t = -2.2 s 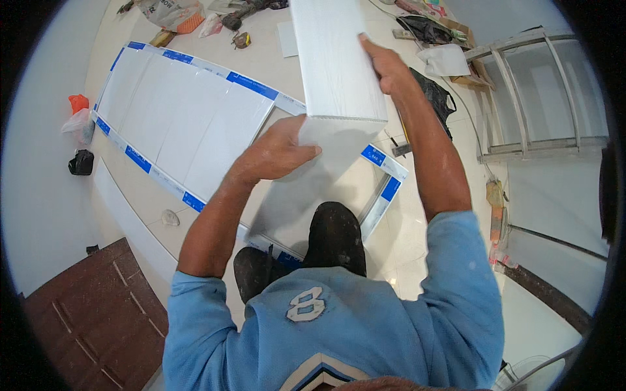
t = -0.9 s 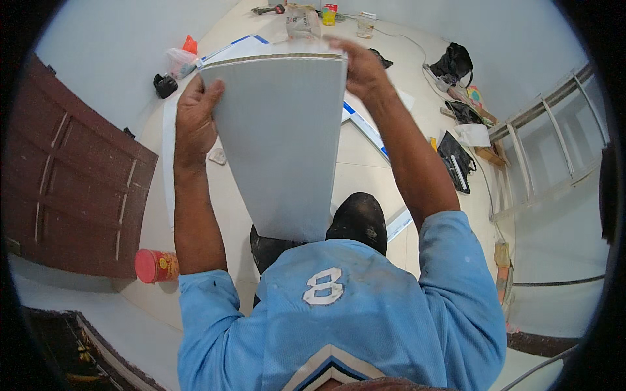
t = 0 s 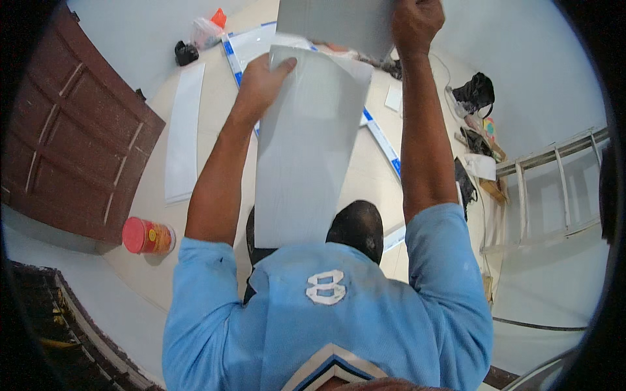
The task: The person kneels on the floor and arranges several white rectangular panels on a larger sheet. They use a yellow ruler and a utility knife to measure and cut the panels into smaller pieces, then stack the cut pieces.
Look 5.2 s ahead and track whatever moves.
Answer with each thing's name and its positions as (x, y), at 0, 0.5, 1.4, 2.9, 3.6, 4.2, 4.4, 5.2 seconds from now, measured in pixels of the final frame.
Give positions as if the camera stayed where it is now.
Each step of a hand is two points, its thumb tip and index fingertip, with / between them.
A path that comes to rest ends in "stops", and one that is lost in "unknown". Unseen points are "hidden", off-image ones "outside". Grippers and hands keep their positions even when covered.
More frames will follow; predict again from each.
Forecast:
short white panel: (305, 147) (264, 166) (263, 177) (306, 129) (368, 142) (343, 161) (342, 161) (344, 167)
short white panel: (337, 22) (310, 117) (304, 149) (379, 137) (426, 215) (425, 207) stops
left hand: (295, 60)/(286, 61) (245, 116)/(254, 117) (261, 127)/(259, 123) (292, 97)/(289, 97) (367, 110)/(363, 117) (342, 129)/(336, 137) (338, 129)/(338, 135) (317, 151)/(322, 142)
right hand: outside (341, 142)/(350, 144) (328, 183)/(333, 185) (388, 169)/(388, 174) (428, 229)/(436, 242) (339, 177)/(338, 182) (341, 174)/(339, 181) (337, 177)/(334, 179)

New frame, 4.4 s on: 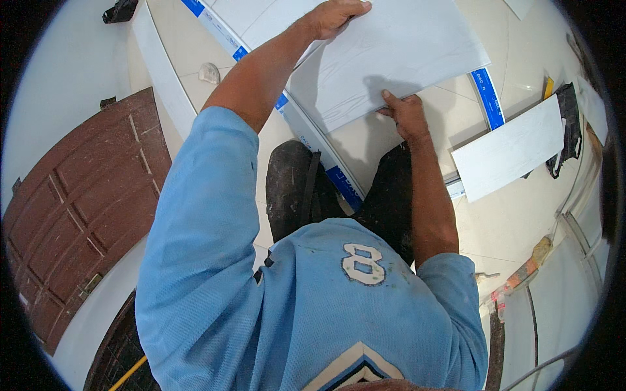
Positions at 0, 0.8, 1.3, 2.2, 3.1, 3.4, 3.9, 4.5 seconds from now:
short white panel: (386, 57) (393, 62) (384, 59) (364, 58) stops
short white panel: (512, 148) (512, 148) (512, 148) (505, 141) (437, 117) (410, 116) stops
left hand: (365, 8)/(370, 15) (340, 52)/(344, 34) (336, 55)/(339, 30) (323, 128)/(327, 93) (314, 135)/(322, 104) (312, 144)/(328, 113) (310, 144)/(328, 122) (305, 139)/(325, 120)
right hand: (383, 91)/(384, 95) (382, 86)/(378, 84) (377, 81)/(379, 92) (503, 167)/(495, 176) (445, 148)/(446, 149) (417, 147)/(418, 145) (405, 148)/(405, 144) (398, 146)/(400, 143)

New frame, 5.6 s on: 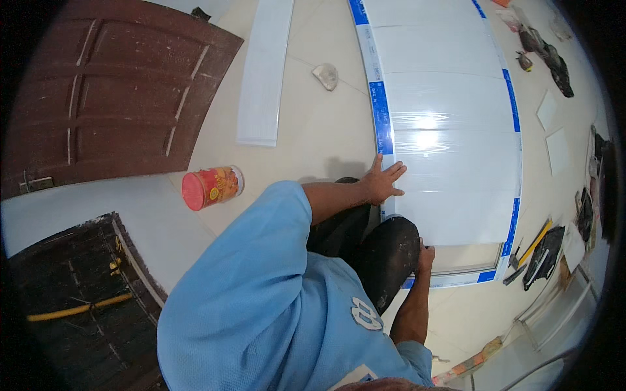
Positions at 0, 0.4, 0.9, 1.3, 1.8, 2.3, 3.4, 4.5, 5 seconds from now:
short white panel: (456, 215) (455, 204) (454, 211) (452, 211) (452, 216) (442, 210) (460, 205) (452, 209) (452, 209)
long white panel: (266, 64) (266, 64) (266, 64) (268, 37) (264, 47) (267, 51) (296, 60) (274, 79) (420, 107)
left hand: (383, 202)/(403, 193) (341, 132)/(346, 118) (327, 117)/(322, 108) (270, 111)/(257, 110) (261, 114)/(253, 117) (259, 111)/(247, 114) (308, 125)/(279, 127) (252, 90)/(264, 98) (378, 87)/(375, 86)
right hand: (421, 236)/(422, 243) (423, 237)/(416, 238) (415, 237)/(413, 240) (416, 234)/(415, 238) (418, 233)/(417, 234) (422, 232)/(415, 236) (413, 222)/(421, 219) (295, 146)/(303, 143) (372, 228)/(378, 221)

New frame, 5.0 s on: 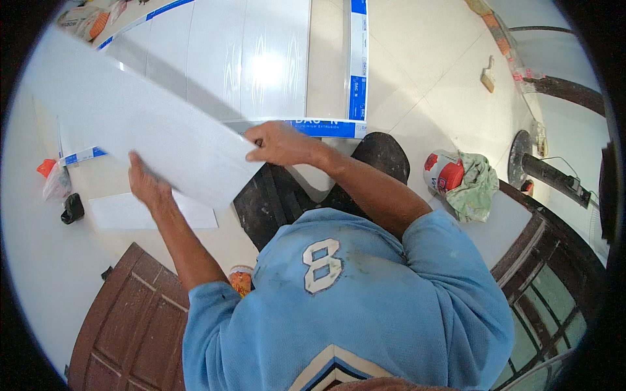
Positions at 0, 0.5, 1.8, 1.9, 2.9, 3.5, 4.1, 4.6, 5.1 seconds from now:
short white panel: (274, 57) (274, 57) (286, 53) (290, 50) (282, 19) (282, 19) (289, 53) (279, 55) (265, 57)
long white panel: (137, 122) (240, 29) (173, 66) (179, 59) (229, 91) (225, 66) (401, 22) (443, 45) (438, 54)
left hand: (133, 154)/(141, 153) (210, 52)/(211, 65) (163, 118)/(169, 136) (162, 115)/(165, 134) (246, 111)/(254, 122) (215, 84)/(214, 79) (318, 102)/(315, 102) (316, 113)/(307, 108) (300, 115)/(294, 111)
right hand: (249, 160)/(252, 150) (288, 60)/(296, 69) (298, 72)/(304, 73) (299, 71)/(306, 72) (326, 75)/(342, 79) (330, 78)/(347, 78) (434, 54)/(441, 69) (461, 68)/(466, 86) (457, 82)/(461, 98)

